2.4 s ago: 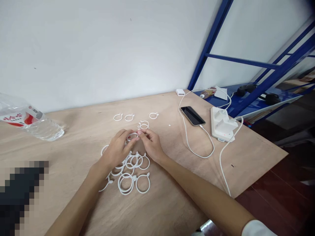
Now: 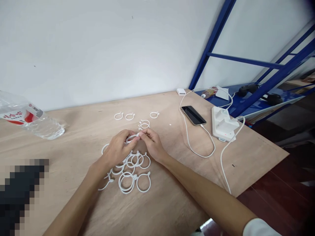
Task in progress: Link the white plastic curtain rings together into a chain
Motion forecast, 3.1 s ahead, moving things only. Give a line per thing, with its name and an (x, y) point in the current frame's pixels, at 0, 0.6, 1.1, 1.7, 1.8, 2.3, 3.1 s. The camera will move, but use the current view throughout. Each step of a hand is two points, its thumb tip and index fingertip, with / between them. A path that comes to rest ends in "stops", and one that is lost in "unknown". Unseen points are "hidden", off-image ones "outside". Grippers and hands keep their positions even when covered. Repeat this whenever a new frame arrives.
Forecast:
white plastic curtain ring: (144, 127) (144, 127) (143, 127) (140, 128) (138, 129) (137, 130) hidden
white plastic curtain ring: (145, 123) (145, 123) (145, 123) (142, 126) (141, 127) stops
left hand: (138, 137)/(135, 138) (135, 138)/(135, 138) (136, 139)/(137, 138) (137, 139)/(138, 134) (136, 139)/(137, 134) (140, 139)/(139, 129) (139, 142)/(140, 140)
right hand: (140, 133)/(140, 138) (137, 134)/(136, 137) (144, 129)/(142, 131) (145, 132)/(142, 131) (145, 132)/(142, 131) (142, 133)/(140, 132) (139, 134)/(136, 132)

